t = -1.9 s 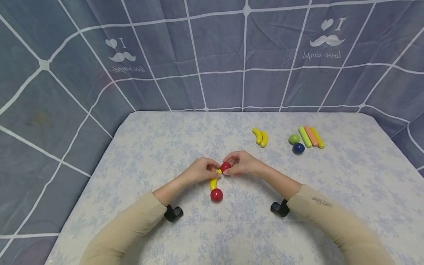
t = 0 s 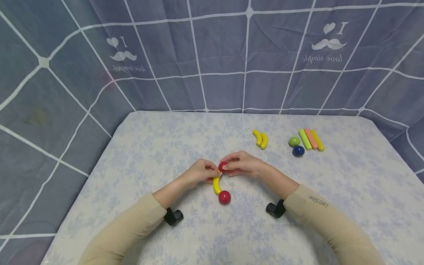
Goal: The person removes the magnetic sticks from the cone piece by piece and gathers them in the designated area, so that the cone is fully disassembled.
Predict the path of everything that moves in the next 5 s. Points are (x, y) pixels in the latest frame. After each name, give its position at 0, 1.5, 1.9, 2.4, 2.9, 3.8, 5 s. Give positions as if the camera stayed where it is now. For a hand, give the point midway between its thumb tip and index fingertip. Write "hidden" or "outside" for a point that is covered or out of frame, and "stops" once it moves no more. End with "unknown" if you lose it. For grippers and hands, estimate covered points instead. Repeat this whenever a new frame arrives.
red magnetic ball: (223, 167) (243, 156) (253, 156) (270, 154) (286, 155) (305, 160) (304, 161)
right hand: (221, 165) (240, 153) (251, 153) (268, 152) (284, 153) (302, 158) (301, 159)

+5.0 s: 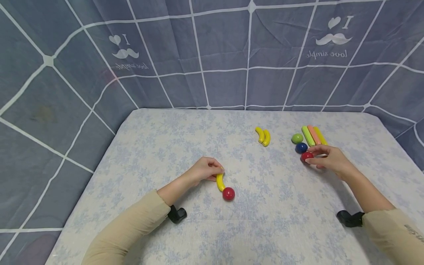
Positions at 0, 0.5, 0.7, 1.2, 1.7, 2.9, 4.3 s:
red magnetic ball: (229, 194) (229, 194) (229, 194) (229, 194) (232, 192) (236, 172) (235, 157)
curved yellow magnetic stick: (219, 180) (219, 181) (220, 181) (221, 181) (221, 180) (223, 167) (220, 150)
left hand: (221, 172) (222, 172) (222, 172) (223, 172) (223, 170) (219, 157) (218, 145)
right hand: (305, 155) (307, 145) (296, 144) (249, 164) (232, 177) (231, 168) (232, 152)

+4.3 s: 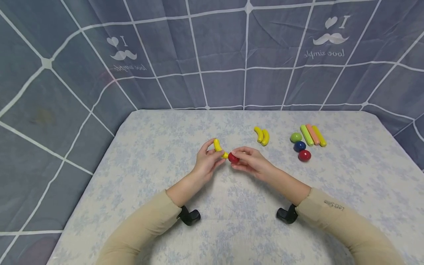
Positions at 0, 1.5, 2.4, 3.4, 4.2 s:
red magnetic ball: (234, 158) (236, 163) (246, 163) (297, 164) (311, 170)
curved yellow magnetic stick: (219, 150) (224, 152) (234, 151) (234, 139) (249, 139)
left hand: (217, 145) (222, 147) (233, 146) (235, 135) (247, 135)
right hand: (231, 153) (233, 162) (242, 162) (294, 164) (309, 169)

